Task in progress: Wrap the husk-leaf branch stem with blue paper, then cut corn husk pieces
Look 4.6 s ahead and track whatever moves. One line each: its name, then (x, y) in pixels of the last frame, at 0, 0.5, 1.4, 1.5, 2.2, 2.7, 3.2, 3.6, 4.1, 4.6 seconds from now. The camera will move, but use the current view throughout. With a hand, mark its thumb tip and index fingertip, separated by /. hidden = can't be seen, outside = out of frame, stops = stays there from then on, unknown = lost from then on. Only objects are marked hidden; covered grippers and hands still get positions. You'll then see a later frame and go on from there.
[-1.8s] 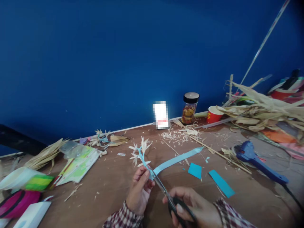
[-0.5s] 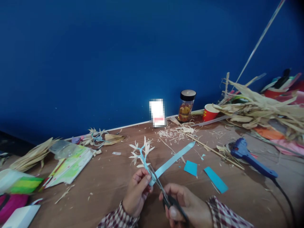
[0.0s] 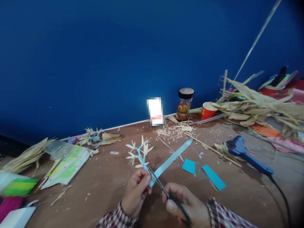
black-handled scissors: (166, 193) (168, 195) (167, 199) (166, 198) (168, 198) (169, 196) (170, 196) (169, 198) (169, 200) (169, 200)
left hand: (151, 174)/(148, 178) (152, 176)/(148, 179) (153, 176)/(151, 178) (153, 177)/(153, 177) (153, 178)/(152, 184) (151, 175)/(149, 181) (152, 177)/(151, 184) (152, 178)/(151, 184) (154, 180)/(152, 187) (155, 181)/(154, 189)
right hand: (167, 207)/(166, 204) (166, 213)/(166, 207) (167, 214)/(162, 207) (167, 215)/(162, 207) (169, 208)/(164, 207) (168, 208)/(168, 209) (169, 208)/(171, 210) (166, 210)/(169, 211) (166, 210)/(165, 211) (167, 209)/(166, 210)

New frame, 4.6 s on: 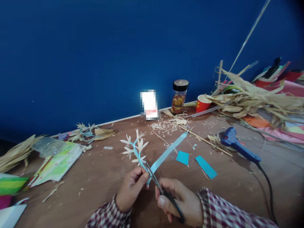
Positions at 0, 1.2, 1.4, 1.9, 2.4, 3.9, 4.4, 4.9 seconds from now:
husk-leaf branch with blue stem: (136, 152) (137, 155) (138, 154) (135, 154) (135, 155) (132, 150) (120, 150) (117, 149)
black-handled scissors: (161, 191) (163, 190) (163, 189) (163, 189) (165, 189) (171, 141) (164, 131) (158, 134)
long light-blue paper strip: (165, 155) (166, 158) (166, 158) (167, 159) (167, 160) (158, 159) (161, 157) (158, 159)
left hand: (149, 173)/(147, 181) (150, 176)/(150, 182) (149, 176)/(150, 179) (151, 175)/(148, 180) (151, 177)/(148, 183) (137, 162)/(142, 161) (132, 162)/(133, 158) (130, 164)/(132, 158)
right hand: (158, 199)/(158, 200) (162, 199)/(160, 200) (160, 200)/(160, 199) (159, 200)/(163, 200) (160, 198)/(165, 201) (170, 149)/(173, 137) (168, 140)/(167, 133) (162, 134)/(160, 133)

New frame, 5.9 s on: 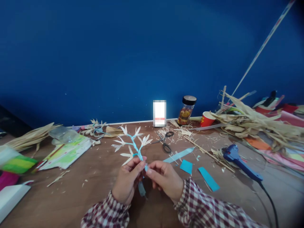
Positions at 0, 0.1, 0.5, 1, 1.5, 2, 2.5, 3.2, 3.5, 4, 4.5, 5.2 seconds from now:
husk-leaf branch with blue stem: (135, 146) (134, 146) (124, 145) (122, 144) (132, 146) (134, 145) (136, 144) (135, 145) (132, 145) (130, 146) (133, 146) (132, 147)
long light-blue paper strip: (171, 159) (170, 160) (169, 161) (177, 156) stops
blue hot glue gun: (236, 158) (236, 158) (236, 158) (236, 158) (239, 157) (256, 151) (284, 143) (269, 155) (219, 157) (170, 165) stops
left hand: (145, 162)/(145, 159) (143, 161)/(142, 158) (133, 156)/(132, 152) (136, 158)/(136, 152) (140, 162)/(140, 154) (142, 162)/(142, 154) (144, 162)/(143, 154) (144, 163)/(144, 154) (143, 160)/(143, 155) (140, 157)/(140, 154) (142, 159)/(143, 158) (141, 157)/(142, 158)
right hand: (148, 168)/(146, 172) (153, 160)/(147, 167) (152, 175)/(150, 174) (184, 160)/(181, 156) (236, 161)/(241, 159) (258, 159)/(257, 155) (293, 150)/(286, 149) (269, 158)/(258, 166) (223, 161)/(212, 170) (175, 166)/(166, 174) (174, 166)/(166, 175) (174, 167)/(167, 177)

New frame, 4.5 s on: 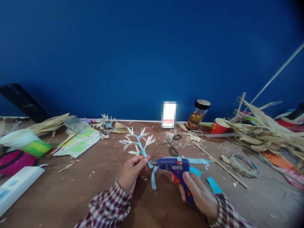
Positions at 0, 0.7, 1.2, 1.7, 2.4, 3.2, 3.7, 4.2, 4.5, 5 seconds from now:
blue hot glue gun: (178, 168) (177, 170) (178, 169) (177, 170) (177, 170) (178, 170) (179, 169) (180, 168) (184, 169) (253, 168)
right hand: (183, 171)/(172, 180) (182, 173)/(174, 181) (182, 173)/(173, 180) (182, 174)/(173, 182) (182, 173)/(173, 181) (182, 173)/(175, 183) (183, 173)/(176, 183) (183, 172)/(173, 178) (187, 173)/(181, 180) (259, 181)/(258, 170)

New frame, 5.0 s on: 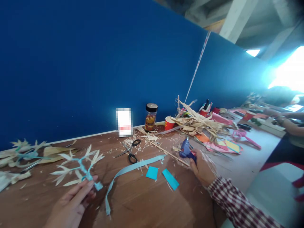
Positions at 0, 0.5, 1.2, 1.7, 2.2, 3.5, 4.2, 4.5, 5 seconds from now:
husk-leaf branch with blue stem: (83, 168) (82, 168) (83, 170) (83, 171) (93, 169) (98, 171) (96, 172) (99, 171) (102, 169)
left hand: (95, 184)/(94, 180) (94, 186)/(92, 181) (95, 183)/(94, 180) (91, 188)/(95, 183) (100, 188)/(105, 185) (108, 190)/(112, 192) (107, 190)/(109, 192) (109, 192)/(113, 194) (112, 195)/(112, 199)

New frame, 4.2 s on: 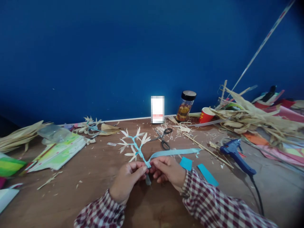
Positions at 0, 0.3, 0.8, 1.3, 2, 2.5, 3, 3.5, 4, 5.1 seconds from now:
husk-leaf branch with blue stem: (138, 149) (141, 149) (143, 148) (144, 149) (145, 151) (144, 150) (146, 151) (146, 149) (140, 144) (141, 145)
left hand: (148, 166)/(149, 168) (150, 169)/(152, 171) (152, 172)/(152, 175) (152, 175)/(150, 179) (151, 177)/(149, 180) (150, 176)/(152, 181) (151, 176)/(155, 177) (151, 173)/(152, 176) (145, 164)/(145, 166) (149, 166)/(150, 164)
right hand: (153, 160)/(150, 165) (151, 166)/(149, 167) (151, 167)/(151, 170) (150, 171)/(150, 172) (149, 172)/(150, 174) (150, 171)/(149, 171) (152, 174)/(151, 172) (152, 169)/(151, 169) (152, 168)/(149, 162) (150, 168)/(151, 170)

